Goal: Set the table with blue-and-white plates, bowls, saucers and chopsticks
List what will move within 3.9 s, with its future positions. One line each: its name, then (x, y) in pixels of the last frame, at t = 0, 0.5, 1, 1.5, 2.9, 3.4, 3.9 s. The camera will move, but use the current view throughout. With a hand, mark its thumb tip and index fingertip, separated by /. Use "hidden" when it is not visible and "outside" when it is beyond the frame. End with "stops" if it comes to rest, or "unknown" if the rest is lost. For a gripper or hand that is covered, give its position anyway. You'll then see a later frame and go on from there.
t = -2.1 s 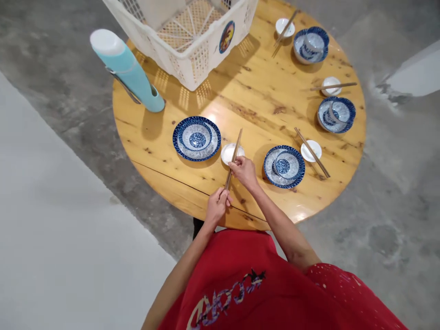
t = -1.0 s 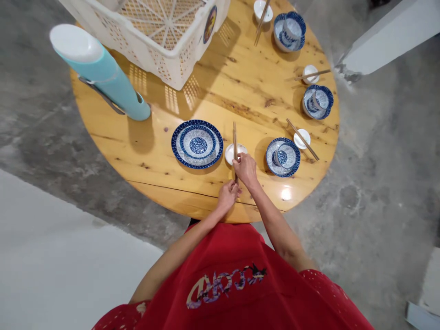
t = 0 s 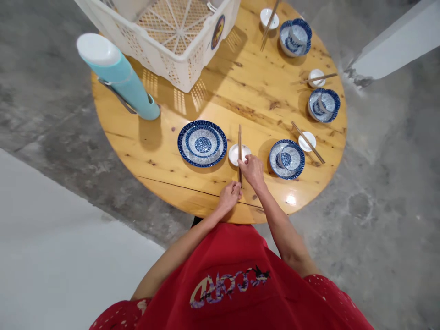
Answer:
left hand: (240, 184)/(240, 192) (212, 191)/(214, 195) (202, 191)/(205, 194) (203, 198)/(205, 203) (300, 313)/(301, 305) unknown
right hand: (240, 161)/(244, 158) (253, 169)/(252, 168) (243, 163)/(242, 162) (242, 212)/(242, 211) (274, 250)/(247, 238) unknown

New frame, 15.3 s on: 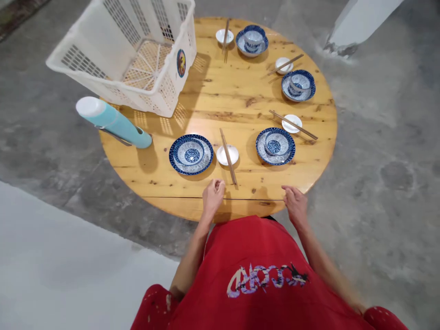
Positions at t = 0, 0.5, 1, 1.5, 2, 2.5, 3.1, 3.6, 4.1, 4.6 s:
pair of wooden chopsticks: (228, 157) (228, 157) (227, 157) (227, 155) (230, 156) (228, 158) (254, 162) (248, 178) (256, 176) (285, 146)
left hand: (223, 182)/(224, 185) (229, 175)/(230, 179) (228, 169)/(231, 174) (227, 169)/(229, 175) (234, 169)/(237, 170) (233, 171)/(234, 173) (246, 183)/(251, 182) (254, 188)/(251, 191) (263, 181)/(262, 188) (302, 155)/(301, 162)
right hand: (287, 188)/(282, 188) (243, 180)/(242, 184) (233, 175)/(231, 180) (228, 176)/(231, 179) (228, 182)/(231, 186) (227, 186)/(231, 192) (242, 170)/(238, 174) (246, 181)/(238, 177) (274, 165)/(268, 158) (299, 137)/(298, 139)

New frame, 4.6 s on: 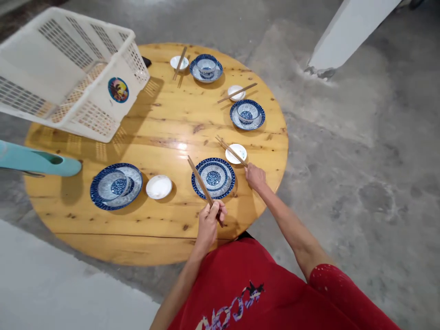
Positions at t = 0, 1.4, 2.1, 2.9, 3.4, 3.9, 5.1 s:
pair of wooden chopsticks: (205, 189) (269, 183) hidden hidden hidden hidden hidden
pair of wooden chopsticks: (234, 154) (275, 182) hidden hidden hidden hidden hidden
pair of wooden chopsticks: (237, 93) (237, 93) (237, 93) (237, 93) (237, 93) (236, 93) (260, 77)
left hand: (219, 202)/(223, 207) (283, 199)/(284, 203) (344, 159)/(339, 169) (318, 98)/(325, 111) (275, 100)/(284, 105) (272, 83)/(278, 88) (282, 45)/(281, 63)
right hand: (246, 169)/(247, 170) (278, 212)/(274, 220) (335, 192)/(325, 202) (312, 119)/(307, 124) (283, 93)/(277, 98) (251, 87)/(249, 87) (285, 82)/(282, 89)

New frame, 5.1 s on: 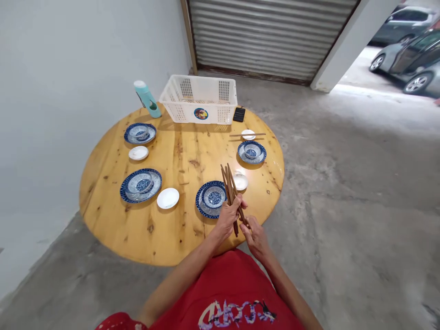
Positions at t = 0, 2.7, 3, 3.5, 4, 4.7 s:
pair of wooden chopsticks: (247, 135) (247, 135) (247, 135) (247, 134) (262, 131) hidden
left hand: (244, 195)/(245, 207) (294, 141)/(295, 149) (271, 141)/(273, 148) (265, 135)/(268, 141) (262, 123)/(264, 129) (264, 126)/(270, 134)

